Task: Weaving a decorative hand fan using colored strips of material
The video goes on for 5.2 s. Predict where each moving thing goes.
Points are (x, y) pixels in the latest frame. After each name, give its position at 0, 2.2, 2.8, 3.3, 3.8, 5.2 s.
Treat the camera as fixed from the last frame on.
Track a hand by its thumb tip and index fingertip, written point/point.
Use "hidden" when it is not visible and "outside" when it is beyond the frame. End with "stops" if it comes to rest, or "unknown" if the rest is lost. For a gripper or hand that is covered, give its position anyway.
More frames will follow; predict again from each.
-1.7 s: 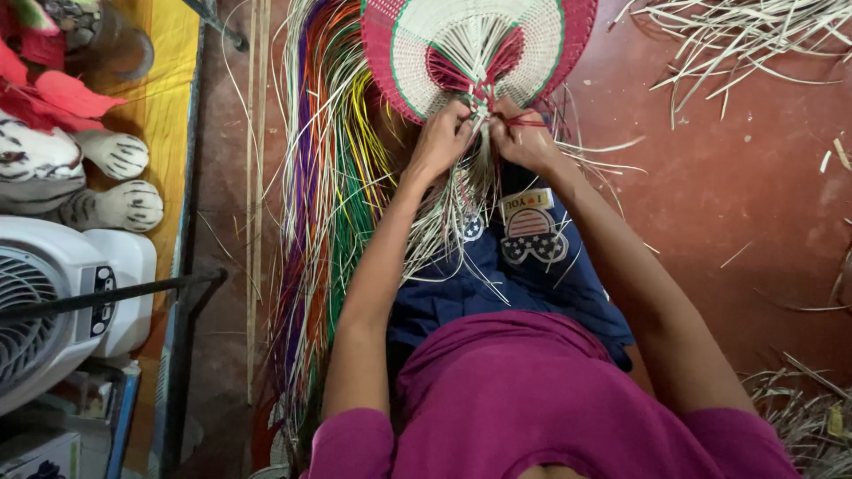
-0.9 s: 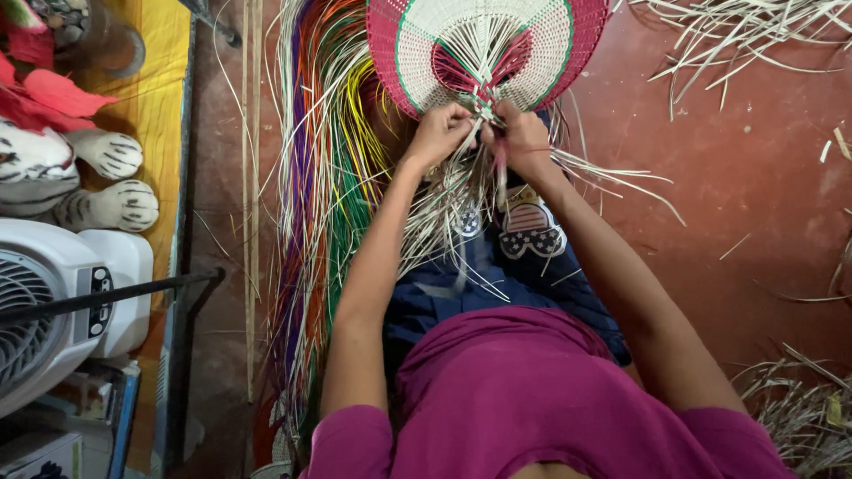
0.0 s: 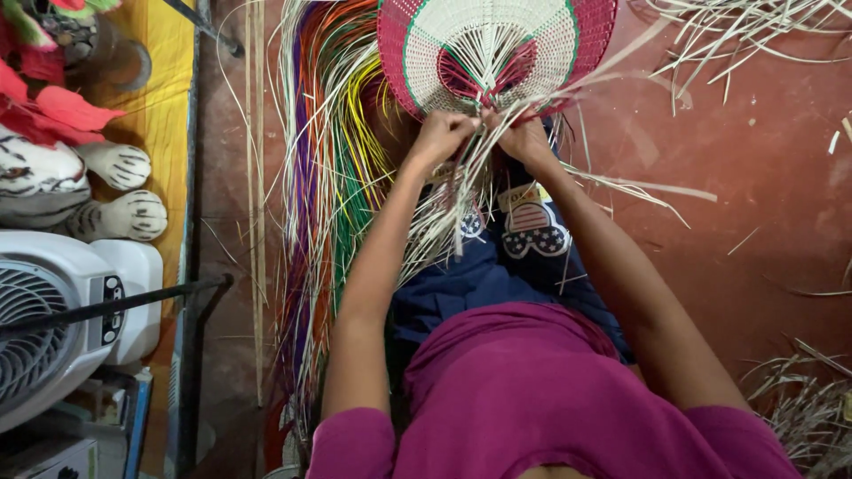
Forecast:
round pink and cream woven fan: (494, 27) (512, 28) (495, 16) (471, 29) (476, 23) outside
left hand: (479, 134)/(480, 130) (514, 169)/(505, 171) (478, 111)/(478, 119) (471, 143)/(470, 148) (477, 131)/(468, 121) (475, 68)/(470, 71)
right hand: (479, 121)/(485, 118) (491, 135)/(496, 138) (485, 140)/(489, 135) (492, 147)/(479, 138) (491, 143)/(488, 145) (493, 68)/(499, 44)

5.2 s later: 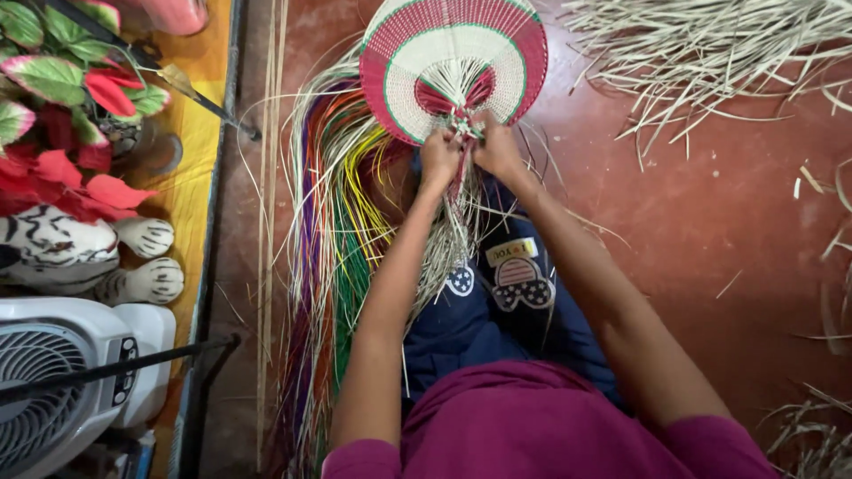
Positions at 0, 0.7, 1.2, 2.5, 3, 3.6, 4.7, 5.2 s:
round pink and cream woven fan: (453, 64) (490, 69) (476, 71) (490, 70) (474, 74) (469, 72) (452, 81) (452, 81)
left hand: (458, 141)/(454, 143) (485, 161)/(485, 155) (469, 155)/(463, 163) (470, 170)/(472, 156) (459, 187)/(467, 160) (463, 178)/(455, 172) (464, 171)/(467, 172) (462, 169)/(465, 174)
right hand: (472, 140)/(475, 122) (506, 175)/(498, 155) (492, 175)/(483, 157) (496, 176)/(487, 149) (492, 184)/(477, 160) (482, 177)/(471, 159) (472, 180)/(475, 172) (474, 182)/(480, 179)

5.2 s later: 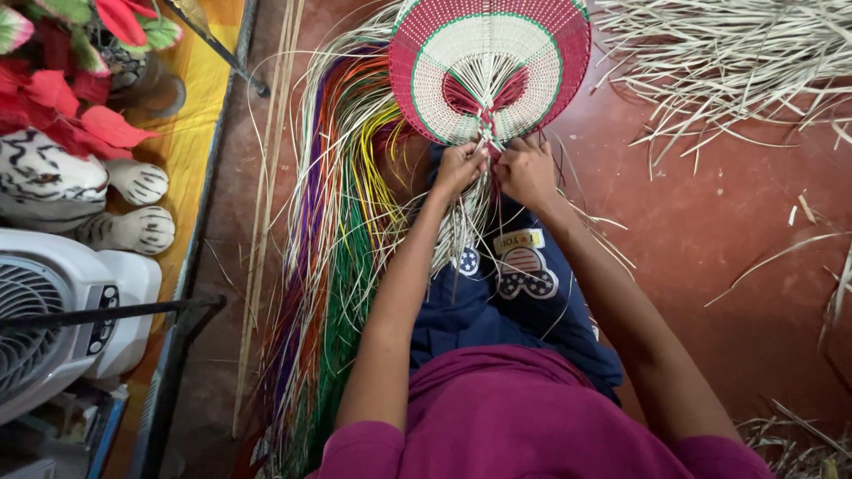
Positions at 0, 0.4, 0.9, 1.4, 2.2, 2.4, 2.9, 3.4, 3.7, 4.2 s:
right hand: (498, 166)/(504, 165) (498, 162)/(504, 158) (498, 168)/(503, 161) (495, 163)/(504, 159) (486, 148)/(493, 134) (484, 155)/(489, 144) (493, 133)/(491, 124) (509, 143)/(503, 140) (500, 152)/(508, 142) (478, 118)/(484, 140)

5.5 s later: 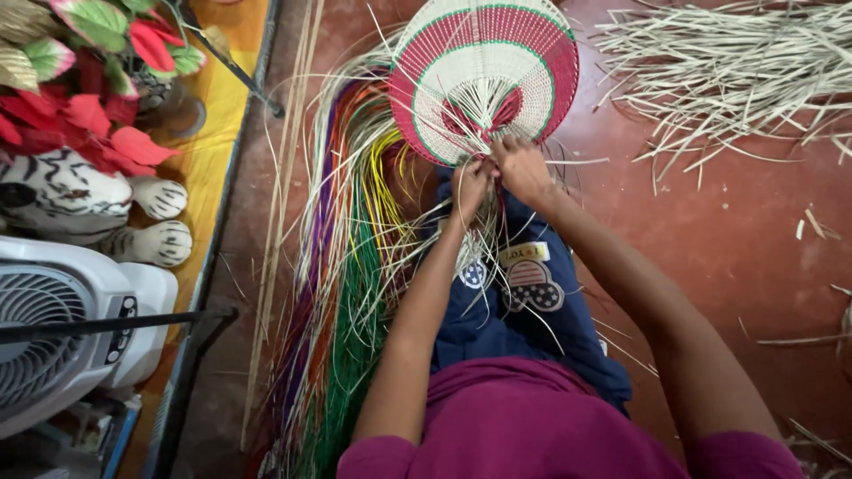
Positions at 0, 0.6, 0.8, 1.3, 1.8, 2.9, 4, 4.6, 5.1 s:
round pink and cream woven fan: (483, 81) (486, 79) (485, 77) (473, 81) (479, 79) (491, 67) (505, 35) (510, 36) (548, 44)
left hand: (491, 162)/(494, 172) (496, 158)/(497, 169) (494, 157)/(496, 170) (488, 165)/(489, 180) (491, 170)/(492, 171) (495, 147)/(491, 151) (509, 141)/(513, 146) (513, 156)/(512, 145) (507, 106)/(509, 105)
right hand: (493, 171)/(495, 153) (516, 168)/(525, 169) (503, 186)/(509, 190) (482, 201)/(483, 197) (486, 149)/(495, 147) (605, 183)/(597, 190) (521, 137)/(526, 129) (529, 175)/(522, 145) (525, 138)/(526, 122)

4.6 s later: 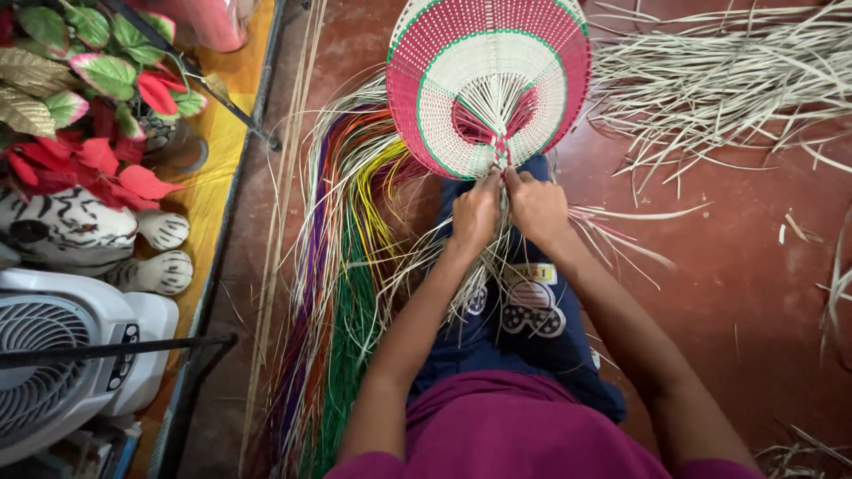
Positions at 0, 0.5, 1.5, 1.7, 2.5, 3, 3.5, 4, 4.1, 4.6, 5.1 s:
round pink and cream woven fan: (489, 77) (525, 82) (508, 81) (499, 90) (506, 99) (471, 113) (468, 111) (459, 118) (455, 119) (465, 122) (460, 124)
left hand: (499, 186)/(497, 175) (490, 140)/(493, 139) (508, 185)/(509, 179) (500, 190)/(500, 189) (487, 194)/(488, 191) (473, 203)/(474, 199) (471, 204)/(472, 202) (464, 200)/(466, 204) (463, 201)/(465, 208) (461, 204)/(462, 195) (459, 208)/(458, 202)
right hand: (515, 202)/(507, 175) (510, 168)/(510, 154) (529, 196)/(515, 178) (518, 205)/(505, 186) (506, 212)/(496, 191) (491, 213)/(483, 201) (481, 206)/(481, 200) (477, 213)/(477, 199) (475, 209)/(477, 195) (471, 207)/(480, 205) (464, 208)/(478, 208)

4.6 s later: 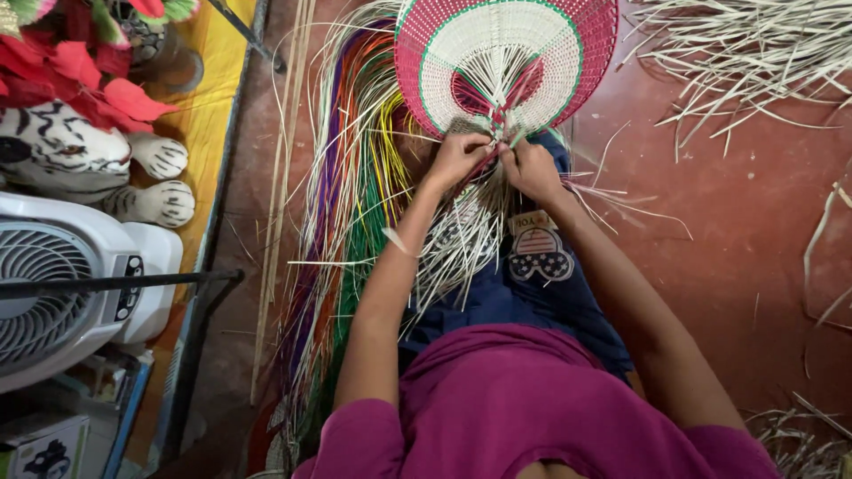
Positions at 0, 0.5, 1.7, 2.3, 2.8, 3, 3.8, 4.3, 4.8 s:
round pink and cream woven fan: (505, 49) (498, 51) (505, 47) (522, 49) (513, 61) (521, 57) (515, 60) (516, 70) (535, 64)
left hand: (489, 148)/(491, 138) (487, 153)/(486, 147) (484, 135)/(487, 139) (489, 126)/(492, 137) (525, 211)/(522, 214) (501, 189)/(503, 189) (511, 149)/(497, 159) (498, 175)/(495, 175) (508, 154)/(508, 160)
right hand: (502, 153)/(511, 151) (493, 153)/(508, 155) (500, 137)/(504, 155) (505, 146)/(519, 154) (502, 160)/(509, 159) (507, 159)/(509, 159) (516, 168)/(512, 170) (513, 178)/(507, 174) (531, 167)/(538, 143)

